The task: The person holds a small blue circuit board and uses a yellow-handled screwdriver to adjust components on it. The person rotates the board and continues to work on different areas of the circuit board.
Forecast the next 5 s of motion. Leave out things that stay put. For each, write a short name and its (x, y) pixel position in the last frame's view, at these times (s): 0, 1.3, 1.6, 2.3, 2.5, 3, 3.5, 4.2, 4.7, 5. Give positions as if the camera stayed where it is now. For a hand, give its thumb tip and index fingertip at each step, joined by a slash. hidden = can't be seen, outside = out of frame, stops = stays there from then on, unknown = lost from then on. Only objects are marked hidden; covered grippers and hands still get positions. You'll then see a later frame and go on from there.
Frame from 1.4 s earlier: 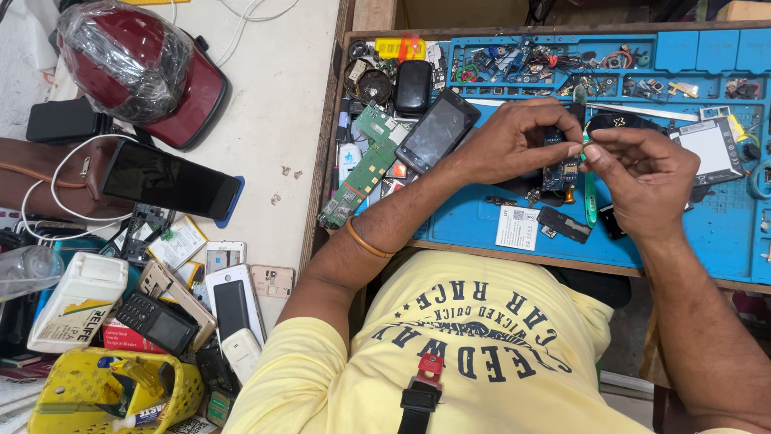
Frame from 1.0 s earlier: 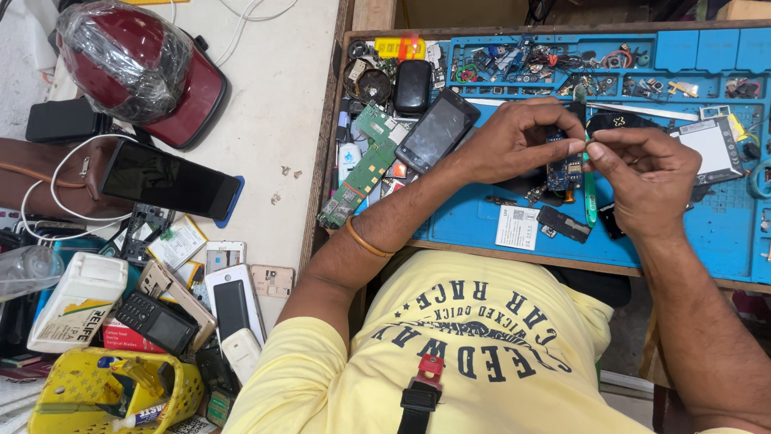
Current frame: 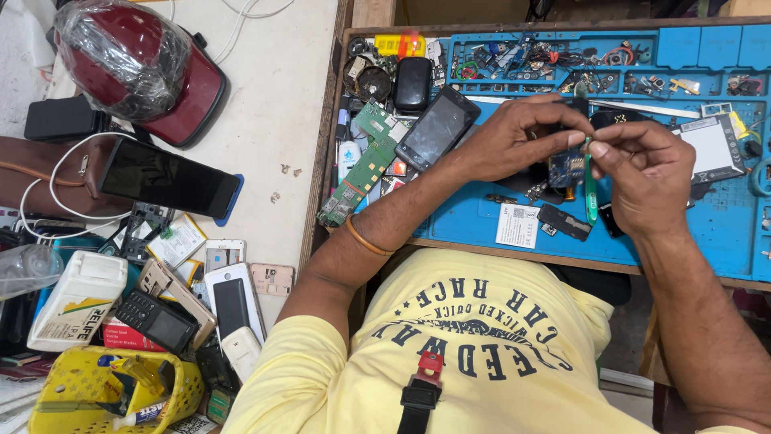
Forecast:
small blue circuit board: (567, 157) (569, 149) (567, 149) (568, 150) (576, 133) (591, 126) (592, 129) (581, 147) (573, 145) (569, 158)
left hand: (577, 142)/(588, 134) (579, 143)/(577, 137) (576, 137)/(574, 138) (576, 135)/(577, 138) (568, 116)/(590, 107) (580, 137)/(603, 89) (579, 144)/(605, 94) (582, 156)/(616, 110) (575, 146)/(594, 109) (574, 144)/(583, 140)
right hand: (595, 146)/(600, 140) (594, 146)/(598, 138) (579, 155)/(590, 135) (578, 153)/(590, 138) (594, 146)/(608, 135) (602, 146)/(616, 134) (606, 152)/(615, 141) (612, 162)/(618, 160) (592, 153)/(604, 154) (595, 149)/(605, 149)

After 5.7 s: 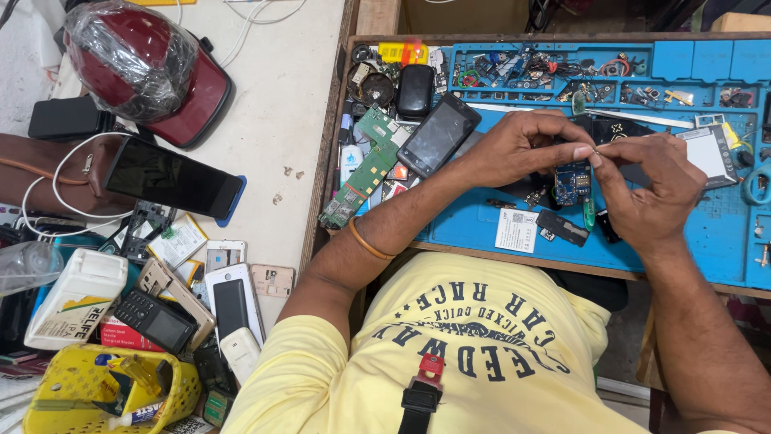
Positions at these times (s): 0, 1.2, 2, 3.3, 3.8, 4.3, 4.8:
small blue circuit board: (573, 169) (575, 165) (579, 144) (575, 159) (584, 127) (586, 130) (592, 144)
tiny SIM card: (594, 151) (590, 144) (607, 141) (591, 144) (608, 134) (601, 138) hidden
left hand: (579, 153)/(591, 151) (578, 151)/(591, 139) (577, 155)/(592, 121) (580, 147)/(585, 147) (579, 153)/(595, 98) (580, 162)/(603, 92) (585, 173)/(602, 122)
right hand: (593, 153)/(608, 156) (594, 150)/(603, 137) (609, 145)/(618, 145) (588, 152)/(602, 150) (611, 151)/(622, 155) (608, 148)/(619, 152) (599, 163)/(611, 159)

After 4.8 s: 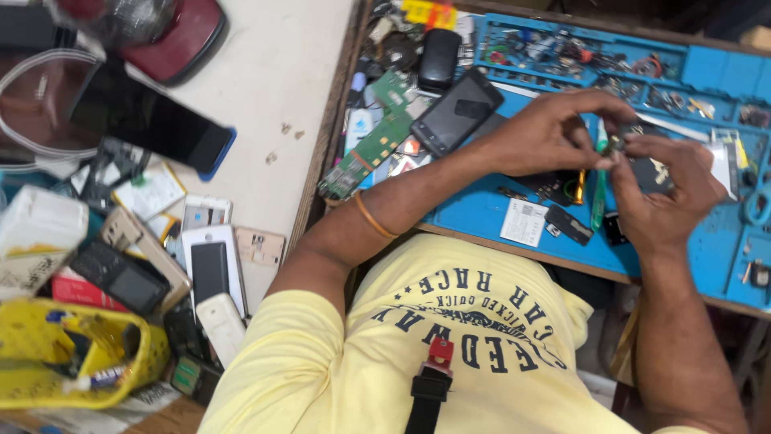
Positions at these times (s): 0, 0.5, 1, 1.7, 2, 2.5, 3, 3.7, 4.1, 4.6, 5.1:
small blue circuit board: (617, 136) (629, 158) (638, 151) (629, 141) (621, 144) (611, 142) (610, 144) (623, 157) stops
left hand: (605, 167)/(631, 115) (614, 185)/(642, 138) (632, 178)/(662, 125) (622, 166)/(648, 128) (609, 169)/(635, 131) (600, 164)/(619, 132) (593, 163)/(601, 134) (598, 144)/(596, 138) (602, 136)/(599, 139) (607, 145)/(594, 151) (609, 148)/(597, 152)
right hand: (619, 157)/(633, 154) (623, 173)/(639, 173) (633, 174)/(644, 164) (661, 168)/(660, 165) (654, 171)/(651, 165) (649, 176)/(647, 167) (651, 182)/(651, 168) (663, 173)/(665, 164) (642, 169)/(652, 156) (643, 166)/(646, 156) (641, 159)/(647, 154)

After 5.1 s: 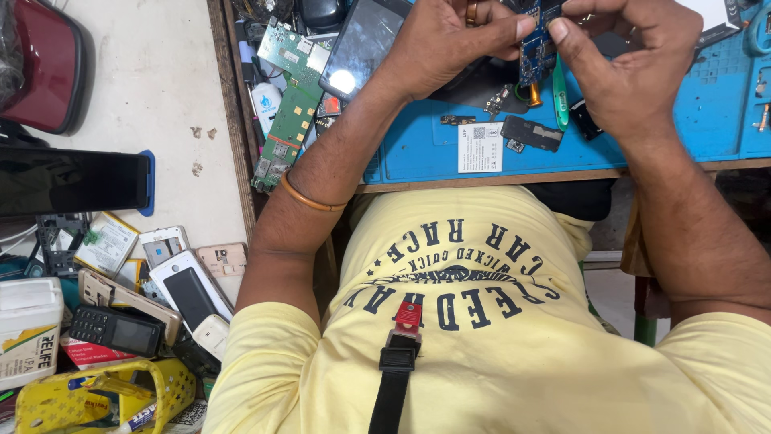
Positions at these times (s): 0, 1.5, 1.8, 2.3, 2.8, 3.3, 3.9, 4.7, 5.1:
small blue circuit board: (536, 36) (535, 36) (533, 36) (522, 43) (524, 38) (526, 39) (524, 33) stops
left hand: (522, 29)/(513, 38) (522, 21)/(529, 19) (520, 17)/(522, 19) (514, 24)/(519, 19) (527, 26)/(520, 28) (526, 18)/(515, 39) (527, 33)/(517, 30) (520, 21)/(536, 15) (520, 22)/(534, 28)
right hand: (566, 30)/(572, 21) (569, 39)/(567, 26) (564, 34)/(563, 22) (552, 41)/(562, 30) (554, 27)/(560, 24) (554, 28)/(561, 13) (554, 31)/(563, 19) (569, 23)/(565, 12) (557, 27)/(559, 23)

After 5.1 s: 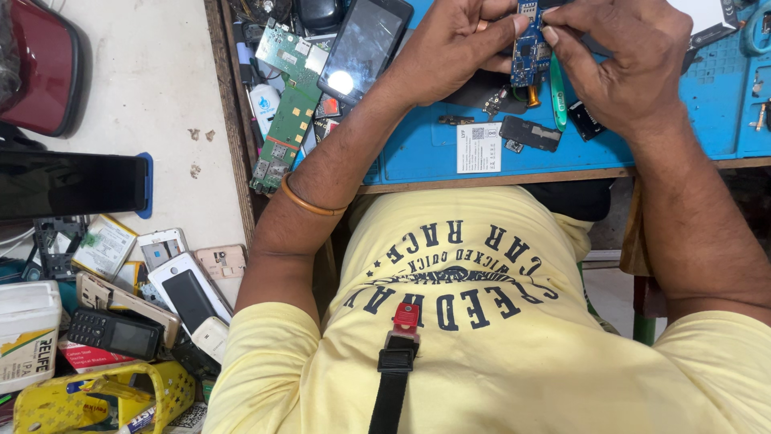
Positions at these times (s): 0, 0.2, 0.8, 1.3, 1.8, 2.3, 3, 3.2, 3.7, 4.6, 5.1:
small blue circuit board: (529, 34) (527, 37) (521, 34) (520, 42) (523, 36) (530, 35) (531, 35) (525, 37) (530, 26) (489, 18) (477, 18)
left hand: (519, 25)/(533, 30) (521, 27)/(531, 36) (504, 13)/(516, 14) (512, 32)/(517, 31) (524, 37)/(492, 50) (527, 39)/(521, 32) (530, 35)/(527, 16) (526, 29)/(525, 20) (523, 27)/(515, 18) outside outside/(472, 4)
right hand: (556, 29)/(558, 25) (557, 36)/(557, 29) (572, 44)/(546, 19) (571, 25)/(562, 13) (556, 42)/(563, 26) (551, 40)/(562, 29) (563, 27)/(565, 18) (549, 35)/(557, 22) (564, 20)/(569, 12) outside/(641, 2) (546, 74)/(562, 53)

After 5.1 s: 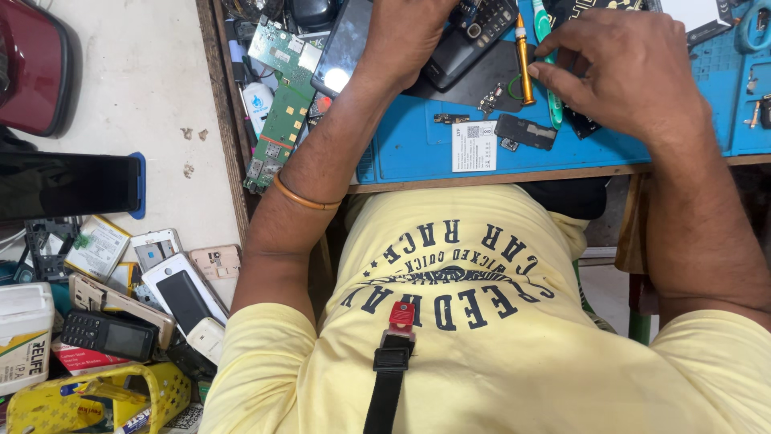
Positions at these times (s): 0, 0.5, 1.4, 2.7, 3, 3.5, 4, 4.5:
small blue circuit board: (467, 11) (477, 9) (474, 4) outside outside outside outside outside
yellow-handled screwdriver: (523, 58) (523, 58) (525, 44) (553, 24) (566, 35) (579, 56) (575, 58) (568, 63)
right hand: (538, 68)/(554, 47) (525, 59)/(543, 42) (518, 76)/(533, 48) (521, 43)/(526, 33) (527, 48)/(534, 30) (545, 37)/(555, 12) (541, 38)/(549, 21) (534, 38)/(541, 26)

